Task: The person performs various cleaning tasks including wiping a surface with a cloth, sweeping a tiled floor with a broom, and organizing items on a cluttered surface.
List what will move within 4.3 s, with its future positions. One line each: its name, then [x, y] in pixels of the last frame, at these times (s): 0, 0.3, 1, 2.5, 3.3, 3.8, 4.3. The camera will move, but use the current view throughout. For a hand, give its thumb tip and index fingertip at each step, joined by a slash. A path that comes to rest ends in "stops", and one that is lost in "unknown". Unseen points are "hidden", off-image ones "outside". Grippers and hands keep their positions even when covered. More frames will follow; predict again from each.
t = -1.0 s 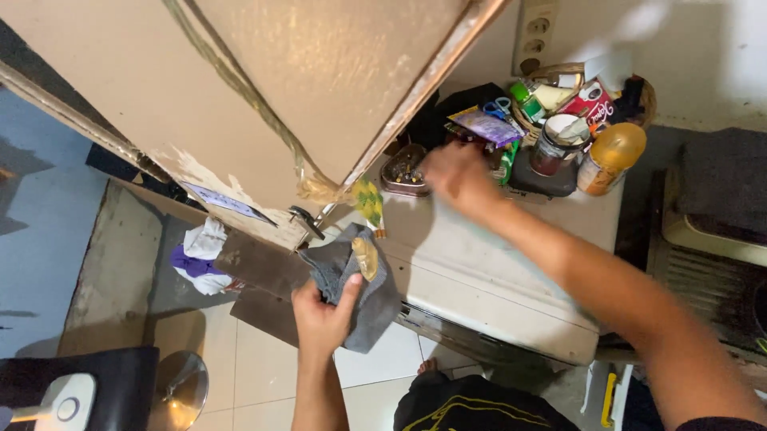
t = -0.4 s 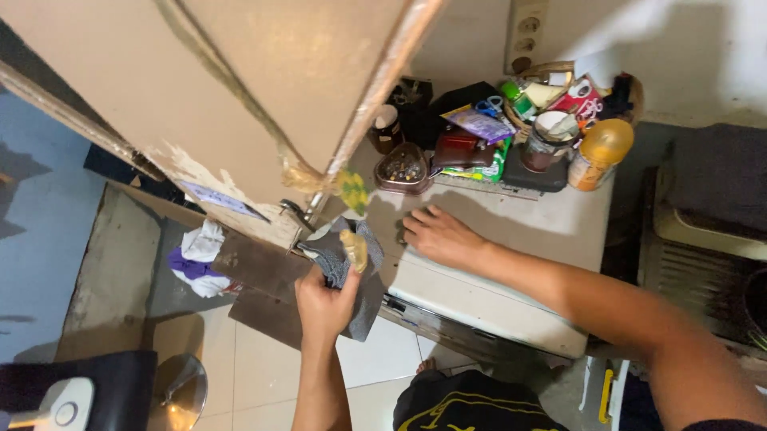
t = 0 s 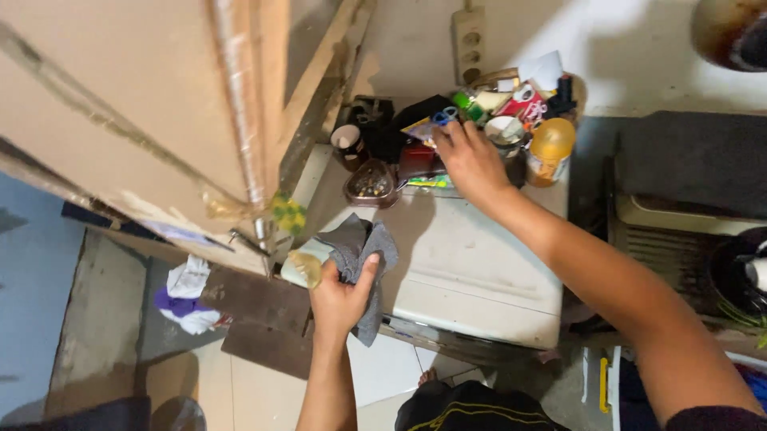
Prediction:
gray cloth: [360, 266] [393, 252] [453, 237] [395, 247] [342, 232] [351, 236] [368, 210]
heart-shaped brown ashtray: [370, 184] [370, 184] [370, 184] [370, 184] [376, 190] [449, 216] [445, 195]
left hand: [375, 255]/[358, 272] [403, 244]/[378, 263] [456, 275]/[455, 250] [400, 272]/[395, 261] [341, 230]/[324, 231] [341, 241]/[340, 241] [376, 224]/[383, 212]
right hand: [436, 147]/[436, 139] [454, 163]/[446, 148] [533, 185]/[531, 181] [447, 268]/[440, 259] [398, 211]/[396, 200] [478, 236]/[470, 225] [475, 217]/[469, 205]

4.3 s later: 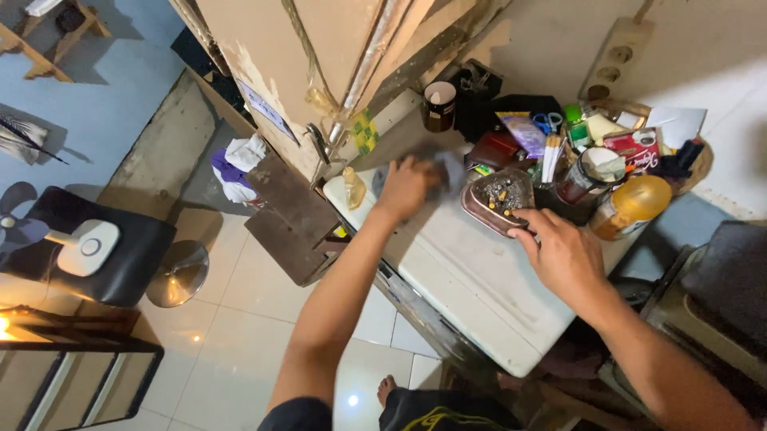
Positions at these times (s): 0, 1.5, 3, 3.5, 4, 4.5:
gray cloth: [422, 176] [350, 196] [459, 289] [461, 296] [406, 277] [499, 278]
heart-shaped brown ashtray: [500, 199] [466, 210] [485, 203] [436, 192] [408, 171] [406, 172]
left hand: [422, 192]/[435, 185] [361, 217]/[354, 190] [466, 328]/[470, 331] [474, 330]/[489, 329] [395, 291]/[409, 281] [504, 343]/[508, 279]
right hand: [515, 234]/[516, 220] [485, 235]/[485, 220] [508, 224]/[504, 214] [454, 215]/[451, 206] [428, 203]/[423, 177] [524, 274]/[514, 253]

